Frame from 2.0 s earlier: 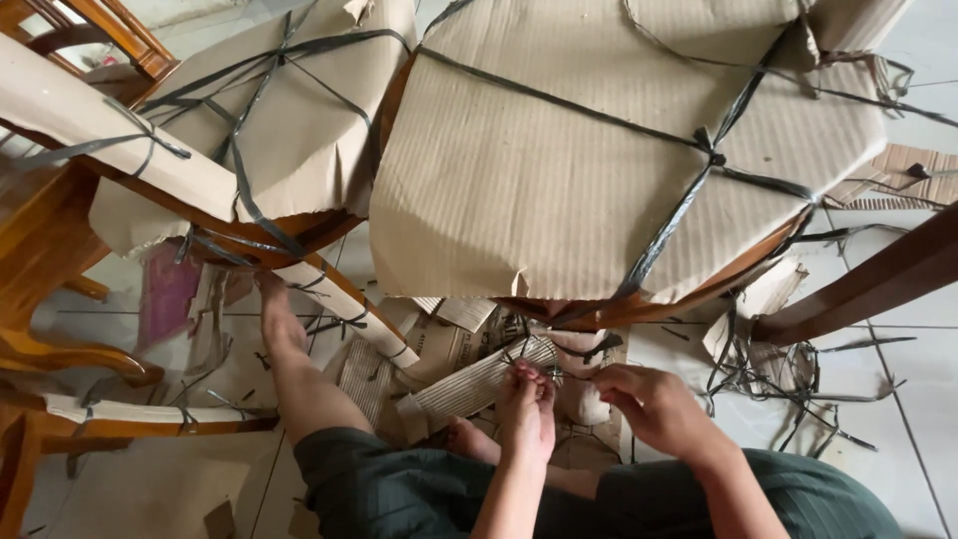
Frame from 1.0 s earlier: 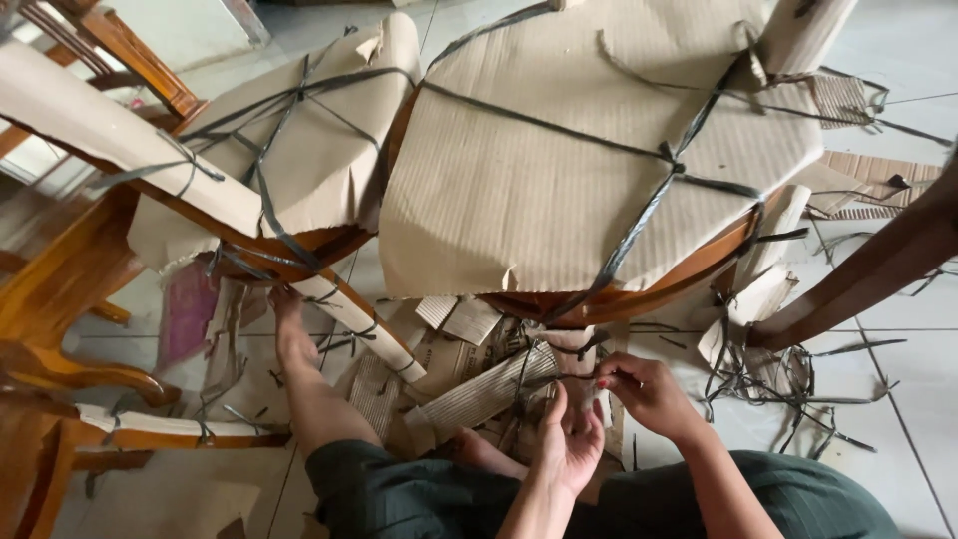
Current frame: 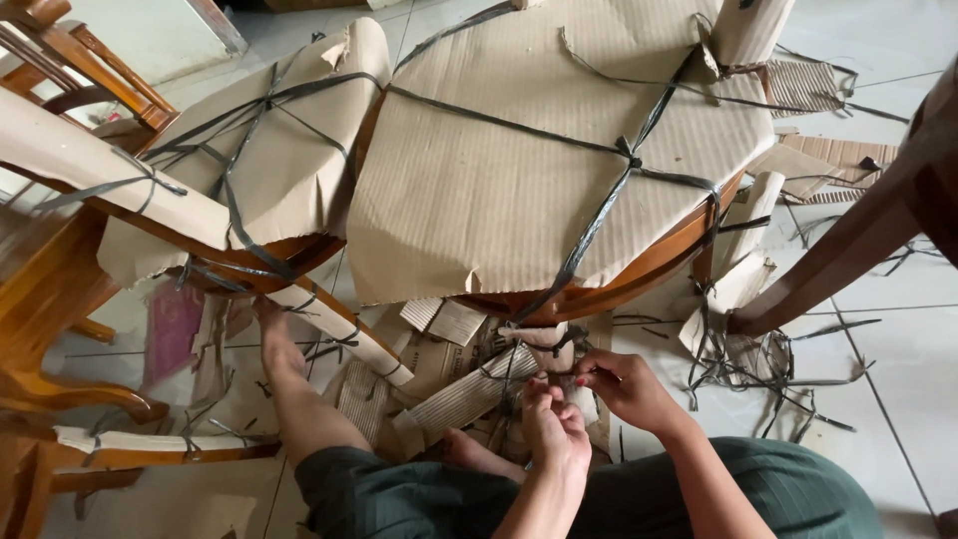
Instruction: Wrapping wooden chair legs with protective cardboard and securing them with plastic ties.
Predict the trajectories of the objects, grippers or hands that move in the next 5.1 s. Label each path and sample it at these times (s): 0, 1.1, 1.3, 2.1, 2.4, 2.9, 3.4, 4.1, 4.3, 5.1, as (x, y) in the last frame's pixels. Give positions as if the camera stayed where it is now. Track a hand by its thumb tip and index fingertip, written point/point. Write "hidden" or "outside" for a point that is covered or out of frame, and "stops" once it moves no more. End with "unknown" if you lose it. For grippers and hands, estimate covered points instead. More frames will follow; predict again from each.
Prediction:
black plastic tie: (560, 373) (543, 379) (541, 378) (538, 374) (540, 377) (548, 384) (546, 380) (555, 375) (567, 379) (567, 379)
left hand: (551, 390)/(538, 377) (544, 382)/(552, 390) (540, 386)/(545, 386) (553, 386)/(520, 374) (552, 386)/(520, 373) (555, 393)/(544, 373) (552, 392)/(538, 382) (540, 386)/(522, 384) (541, 423)/(533, 415) (531, 449)/(524, 417)
right hand: (578, 378)/(580, 382) (564, 393)/(557, 382) (567, 390)/(560, 381) (567, 382)/(558, 375) (573, 384)/(560, 383) (572, 391)/(560, 390) (567, 388)/(558, 389) (589, 373)/(586, 374) (603, 426)/(616, 416) (584, 465)/(589, 466)

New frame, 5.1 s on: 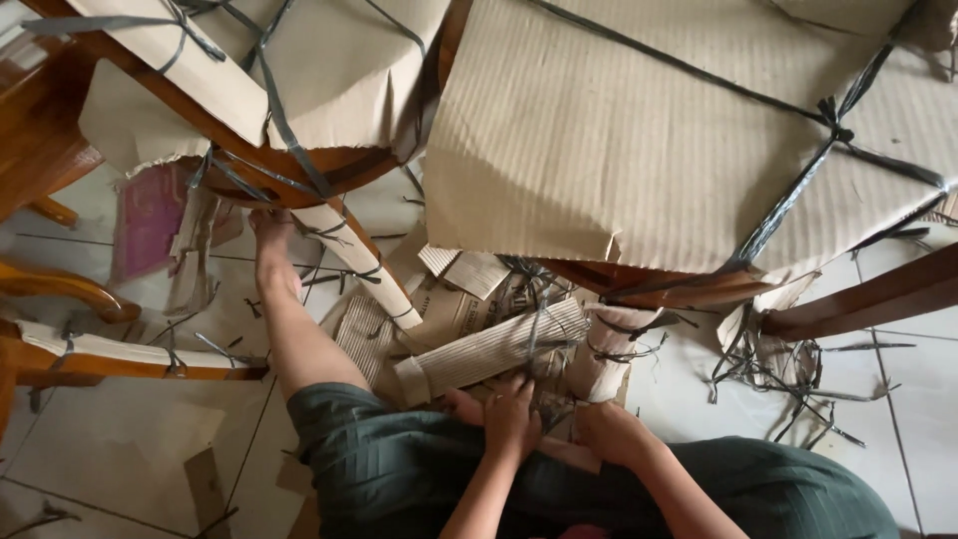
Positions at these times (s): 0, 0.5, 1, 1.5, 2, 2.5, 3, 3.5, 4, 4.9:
short black plastic tie: (554, 407) (538, 398) (536, 403) (569, 404) (602, 406) (610, 411) (656, 395) (656, 413) (649, 404) hidden
left hand: (534, 412)/(531, 379) (509, 393)/(518, 383) (517, 400)/(522, 377) (546, 413)/(557, 410) (577, 420)/(586, 428) (603, 427)/(609, 422) (645, 422)/(652, 404) (653, 426)/(658, 428) (585, 421)/(591, 427) (505, 412)/(491, 382)
right hand: (585, 434)/(590, 436) (564, 423)/(556, 409) (532, 409)/(528, 377) (591, 399)/(581, 388) (619, 405)/(627, 422) (595, 432)/(600, 416) (645, 409)/(650, 407) (659, 402)/(663, 408) (673, 386)/(663, 389) (501, 391)/(500, 380)

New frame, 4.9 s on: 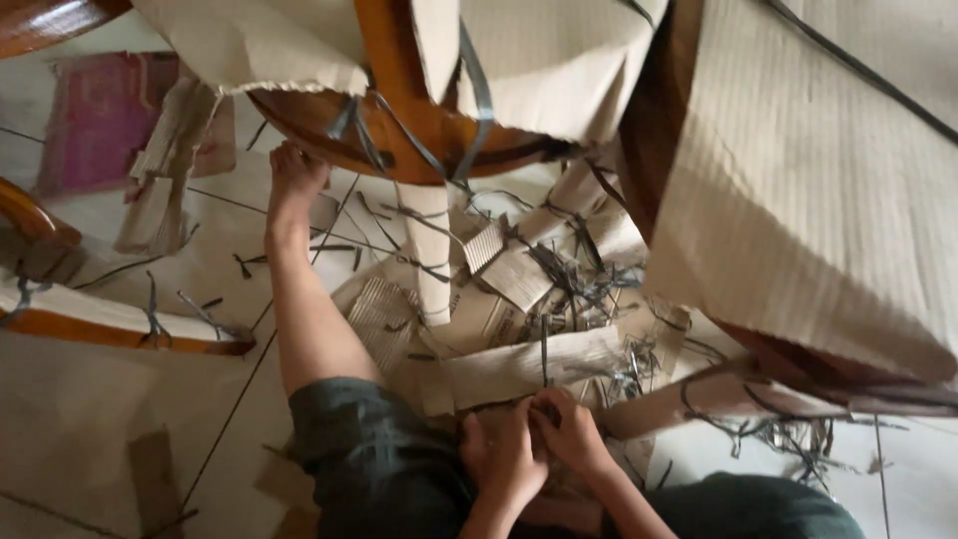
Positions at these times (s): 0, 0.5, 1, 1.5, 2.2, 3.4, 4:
long black plastic tie: hidden (554, 267) (539, 368) (492, 398) (502, 366) (561, 405) (665, 463)
left hand: (544, 441)/(530, 404) (546, 419)/(537, 380) (540, 420)/(528, 393) (515, 391)/(521, 383) (502, 382)/(446, 368) (549, 414)/(550, 416) (658, 471)/(648, 485)
right hand: (537, 414)/(536, 402) (538, 314)/(565, 272) (538, 365)/(544, 374) (525, 430)/(520, 418) (523, 354)/(521, 337) (593, 442)/(590, 403) (697, 457)/(692, 460)

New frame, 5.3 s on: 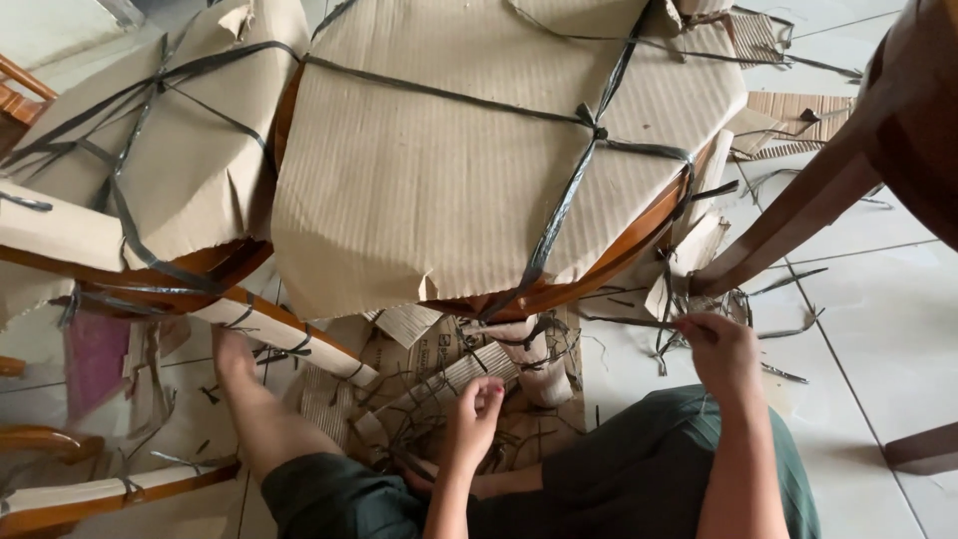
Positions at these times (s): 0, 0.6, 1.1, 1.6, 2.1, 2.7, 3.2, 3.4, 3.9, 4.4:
long black plastic tie: (636, 320) (557, 350) (551, 367) (541, 373) (544, 383) (547, 382) (546, 382) (541, 387) (537, 396) (529, 392)
left hand: (500, 391)/(503, 386) (505, 371)/(507, 363) (506, 411)/(521, 402) (508, 424)/(519, 429) (525, 417)/(544, 421) (555, 396)/(567, 385) (543, 397)/(545, 391) (539, 401)/(542, 395) (527, 401)/(531, 401) (527, 402)/(527, 405)
right hand: (682, 327)/(675, 320) (580, 341)/(579, 337) (575, 368)/(578, 363) (565, 360)/(574, 370) (561, 369)/(562, 373) (564, 412)/(559, 407) (557, 391)/(555, 382) (557, 397)/(541, 391) (552, 403)/(550, 402) (532, 399)/(526, 379)

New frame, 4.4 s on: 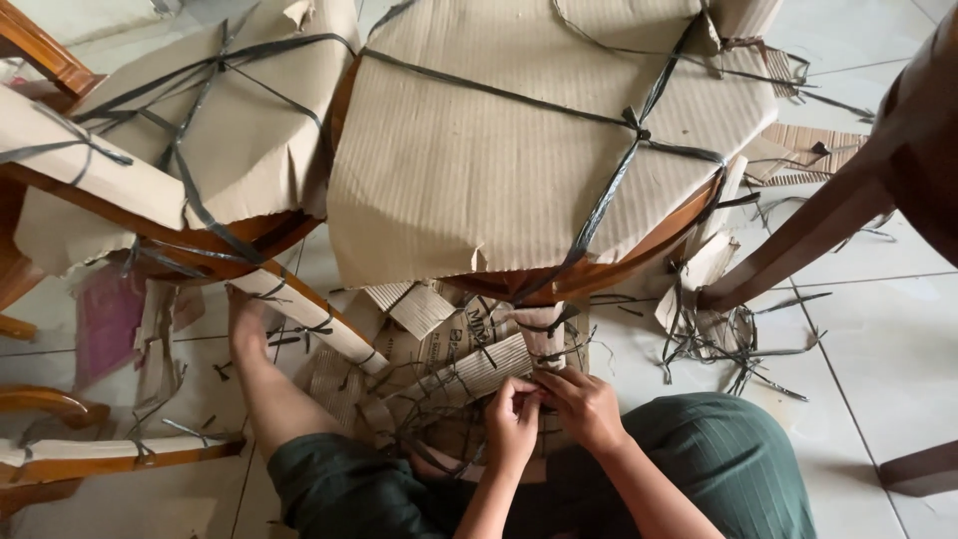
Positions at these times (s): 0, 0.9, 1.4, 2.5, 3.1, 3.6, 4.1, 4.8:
long black plastic tie: (539, 382) (544, 393) (542, 391) (554, 374) (562, 371) (564, 385) (557, 382) (552, 377)
left hand: (537, 392)/(536, 395) (536, 406)/(538, 411) (542, 405)/(539, 412) (523, 382)/(515, 377) (560, 380)/(556, 376) (558, 382)/(556, 379) (553, 386)/(556, 382) (547, 379)/(549, 390)
right hand: (541, 389)/(537, 369) (560, 382)/(552, 383) (559, 389)/(542, 380) (581, 366)/(579, 367) (582, 372)/(582, 369) (574, 393)/(572, 389) (555, 395)/(567, 386) (560, 390)/(562, 385)

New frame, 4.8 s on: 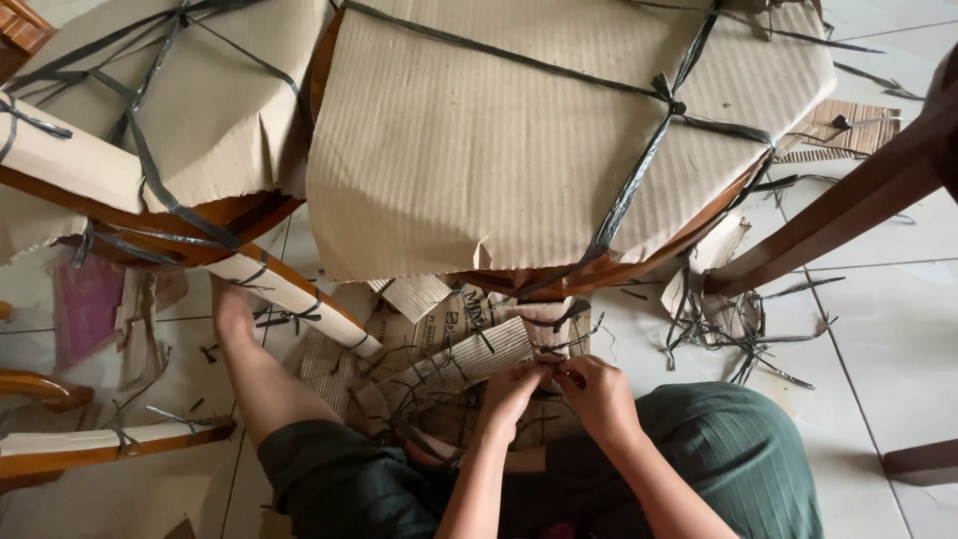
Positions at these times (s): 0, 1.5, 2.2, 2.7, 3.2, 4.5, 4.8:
left hand: (546, 370)/(549, 381) (548, 382)/(557, 382) (559, 378)/(555, 372) (540, 374)/(539, 370) (494, 372)/(489, 367) (491, 464)/(497, 460) (492, 463)/(503, 456)
right hand: (559, 380)/(562, 375) (570, 370)/(573, 363) (577, 370)/(568, 368) (576, 359)/(571, 357) (587, 383)/(591, 385) (445, 398)/(421, 385) (461, 385)/(450, 381)

